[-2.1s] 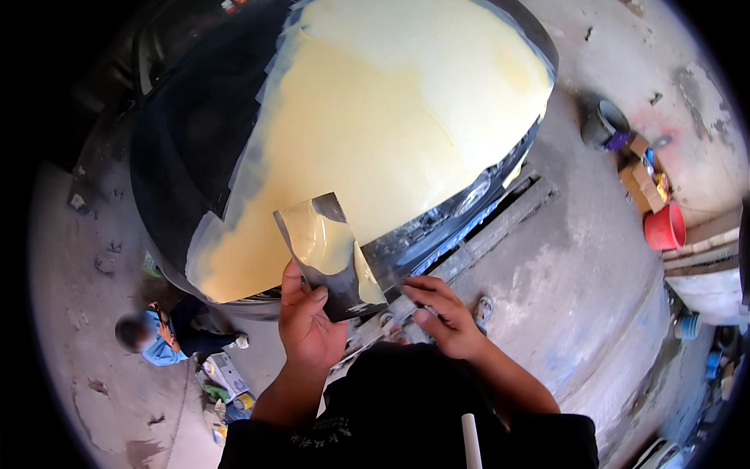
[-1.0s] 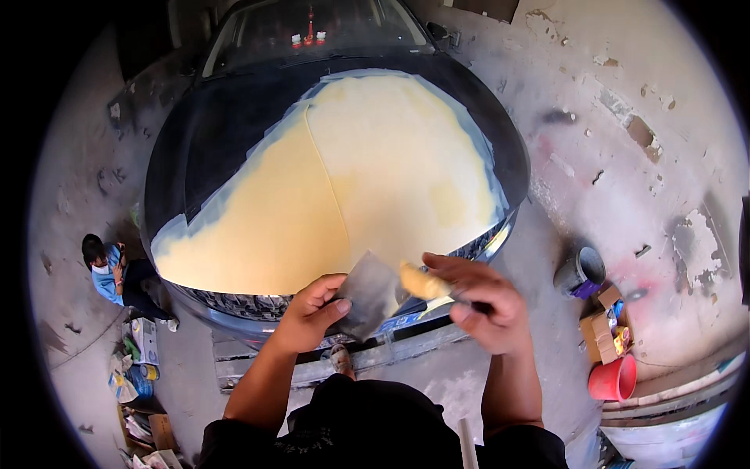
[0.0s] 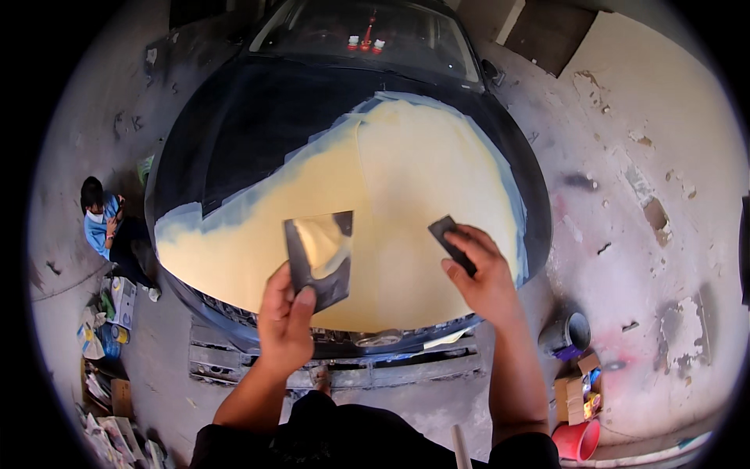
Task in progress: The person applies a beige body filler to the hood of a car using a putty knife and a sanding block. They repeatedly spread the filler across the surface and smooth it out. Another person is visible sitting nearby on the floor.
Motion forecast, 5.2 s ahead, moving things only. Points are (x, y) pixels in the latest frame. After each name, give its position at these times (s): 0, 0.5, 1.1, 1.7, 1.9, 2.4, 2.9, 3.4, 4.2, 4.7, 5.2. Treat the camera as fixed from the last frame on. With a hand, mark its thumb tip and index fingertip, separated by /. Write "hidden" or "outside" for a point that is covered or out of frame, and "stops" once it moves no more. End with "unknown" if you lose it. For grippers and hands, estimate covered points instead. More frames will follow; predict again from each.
wide shiny metal filler scraper: (320, 258) (213, 279) (192, 288) (206, 302) (209, 306) (225, 321) (243, 336) (256, 344) (264, 353) (270, 360) (317, 349)
dark rectangular putty spreader: (451, 244) (387, 118) (357, 110) (359, 126) (360, 135) (370, 167) (380, 209) (385, 257) (389, 324) (395, 347) (362, 370)
left hand: (307, 293)/(298, 258) (203, 293)/(199, 270) (185, 294)/(180, 278) (199, 313)/(193, 292) (204, 319)/(197, 296) (217, 337)/(211, 311) (234, 354)/(226, 324) (247, 362)/(239, 332) (256, 373)/(248, 342) (259, 378)/(253, 347) (308, 368)/(302, 340)
right hand: (452, 266)/(453, 238) (394, 123)/(388, 119) (367, 113)/(363, 110) (370, 130)/(362, 126) (372, 139)/(362, 136) (383, 172)/(374, 164) (396, 218)/(383, 203) (400, 274)/(388, 251) (393, 347)/(384, 318) (395, 370)/(389, 341) (365, 400)/(355, 373)

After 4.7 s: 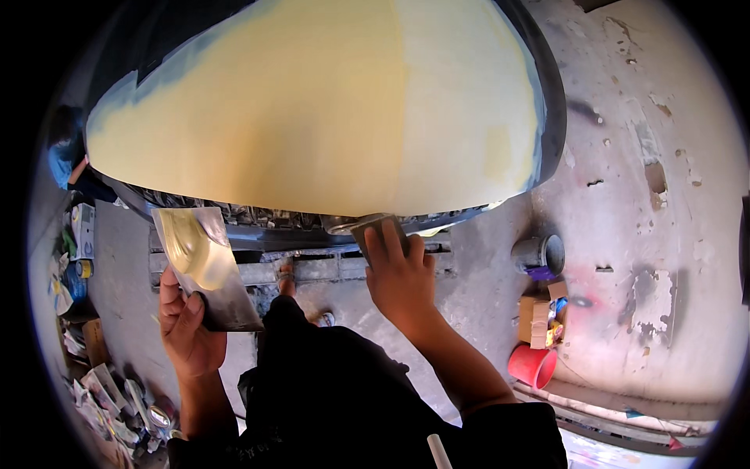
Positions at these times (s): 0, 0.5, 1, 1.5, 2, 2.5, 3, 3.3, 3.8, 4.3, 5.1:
wide shiny metal filler scraper: (206, 269) (272, 245) (168, 224) (120, 228) (135, 218) (160, 261) (180, 286) (189, 290) (218, 278) (208, 252) (204, 258)
dark rectangular putty spreader: (381, 239) (341, 277) outside outside outside (358, 41) (368, 141) (368, 198) (358, 255) (353, 163) (338, 185)
left hand: (192, 301)/(182, 252) (259, 279)/(250, 231) (154, 252)/(153, 212) (123, 238)/(114, 218) (129, 232)/(124, 206) (152, 284)/(142, 243) (173, 318)/(161, 269) (181, 321)/(170, 273) (208, 311)/(199, 263) (199, 287)/(190, 240) (193, 285)/(187, 250)
right hand: (379, 270)/(374, 230) (344, 321)/(331, 284) (426, 5)/outside outside outside (377, 53)/(368, 37) (373, 172)/(370, 133) (364, 232)/(363, 190) (351, 290)/(352, 247) (356, 199)/(352, 147) (340, 221)/(333, 178)

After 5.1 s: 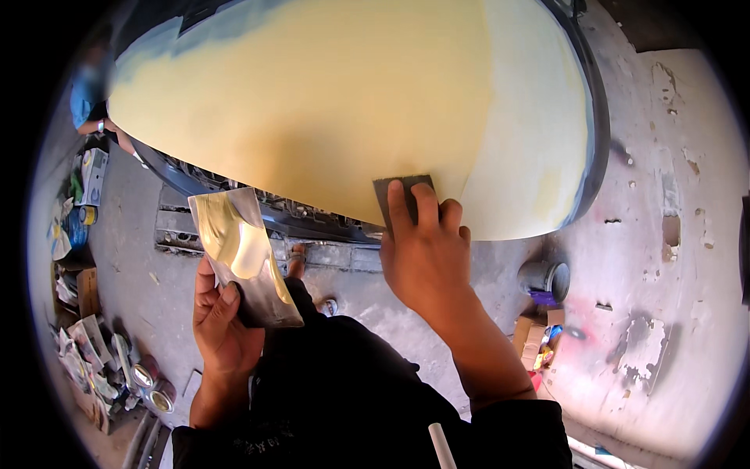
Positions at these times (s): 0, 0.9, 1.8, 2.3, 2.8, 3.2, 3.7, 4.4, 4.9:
wide shiny metal filler scraper: (244, 258) (390, 335) (491, 364) (441, 368) (462, 337) (329, 211) (113, 212) (100, 219) (108, 213)
dark rectangular putty spreader: (404, 200) (437, 384) (473, 384) (524, 394) (522, 340) (600, 180) outside outside outside
left hand: (230, 289)/(223, 243) (369, 361)/(374, 304) (442, 403)/(480, 385) (419, 374)/(444, 344) (441, 359)/(459, 314) (305, 294)/(266, 207) (109, 249)/(96, 199) (101, 233)/(87, 209) (106, 236)/(92, 202)
right hand: (398, 238)/(402, 192) (451, 391)/(436, 366) (482, 381)/(495, 357) (515, 402)/(523, 417) (496, 372)/(518, 360) (588, 202)/(601, 170) outside outside outside

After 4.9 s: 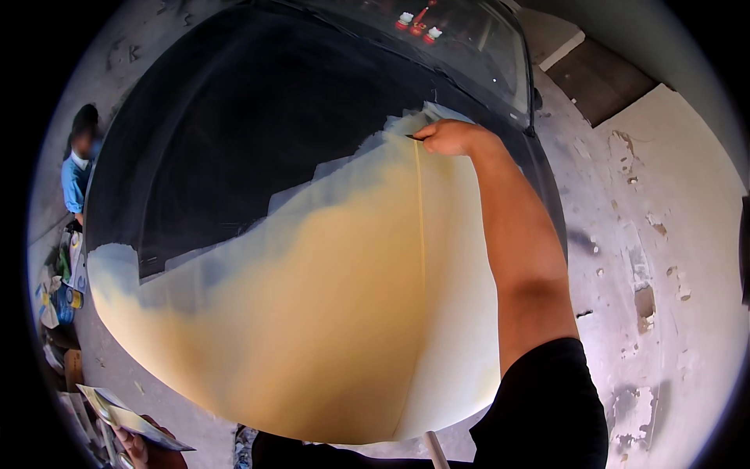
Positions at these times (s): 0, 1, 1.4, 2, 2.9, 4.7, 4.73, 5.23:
wide shiny metal filler scraper: (131, 421) (180, 454) outside outside outside (259, 447) (258, 447) (306, 456)
dark rectangular putty spreader: (416, 137) (429, 270) (425, 332) (410, 406) (399, 448) (413, 440) (408, 439) outside
left hand: (137, 440)/(114, 407) outside/(160, 439) outside/(174, 459) outside/(191, 467) outside (236, 465)/(255, 426) (236, 463)/(254, 425) outside/(305, 437)
right hand: (432, 148)/(416, 138) (446, 290)/(431, 266) (442, 352)/(431, 323) (418, 426)/(415, 401) (388, 463)/(397, 444) (401, 453)/(419, 438) (395, 452)/(414, 437) outside

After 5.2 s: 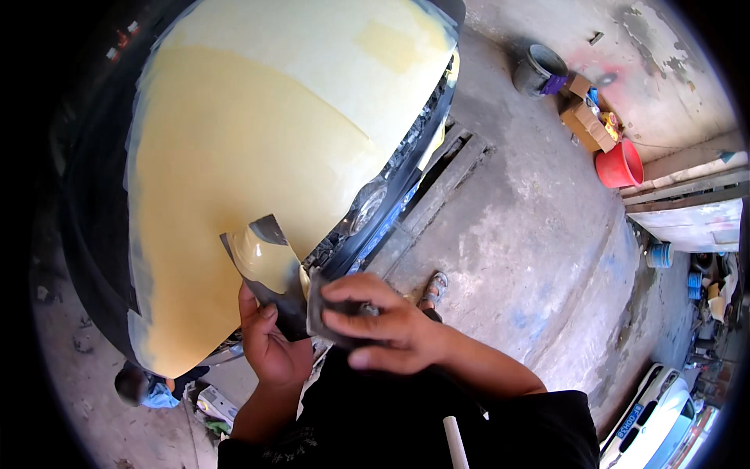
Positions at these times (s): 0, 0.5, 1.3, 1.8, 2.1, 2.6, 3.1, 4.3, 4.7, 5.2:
wide shiny metal filler scraper: (271, 278) (241, 295) (245, 298) (251, 285) (254, 275) (328, 311) (327, 294) (472, 171) (499, 146) (481, 199)
dark rectangular putty spreader: (336, 314) (372, 190) (366, 222) (406, 201) (424, 118) (340, 133) (403, 158) (527, 141) (529, 165) (537, 130)
left hand: (261, 313)/(252, 261) (237, 328)/(221, 277) (243, 330)/(226, 281) (248, 319)/(226, 266) (270, 316)/(233, 279) (352, 343)/(305, 326) (352, 328)/(303, 307) (488, 222)/(439, 173) (513, 203)/(501, 146) (458, 226)/(438, 179)
right hand: (359, 350)/(331, 310) (371, 217)/(374, 179) (372, 252)/(369, 213) (405, 235)/(402, 195) (428, 147)/(417, 113) (364, 151)/(333, 136) (422, 181)/(396, 161) (531, 137)/(502, 123) (537, 152)/(520, 121) (562, 149)/(562, 139)

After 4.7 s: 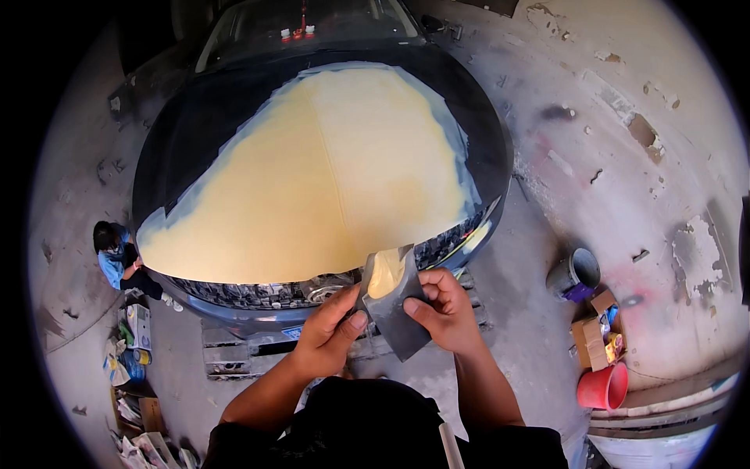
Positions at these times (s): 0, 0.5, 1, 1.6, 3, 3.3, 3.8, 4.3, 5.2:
wide shiny metal filler scraper: (368, 281) (354, 309) (333, 274) (208, 254) (164, 325) (171, 316) (184, 313) (199, 309) (230, 298)
dark rectangular putty spreader: (397, 310) (381, 279) (357, 251) (361, 96) (308, 82) (311, 91) (316, 109) (330, 136) (350, 201)
left hand: (360, 317)/(366, 281) (331, 311)/(337, 282) (329, 294)/(322, 252) (206, 274)/(194, 250) (169, 327)/(155, 321) (171, 323)/(160, 311) (182, 324)/(171, 306) (196, 326)/(187, 303) (226, 319)/(214, 289)
right hand: (408, 305)/(411, 281) (410, 304)/(384, 288) (369, 290)/(359, 266) (369, 102)/(362, 92) (312, 81)/(310, 84) (317, 88)/(314, 92) (325, 108)/(321, 110) (341, 135)/(334, 135) (364, 213)/(355, 199)

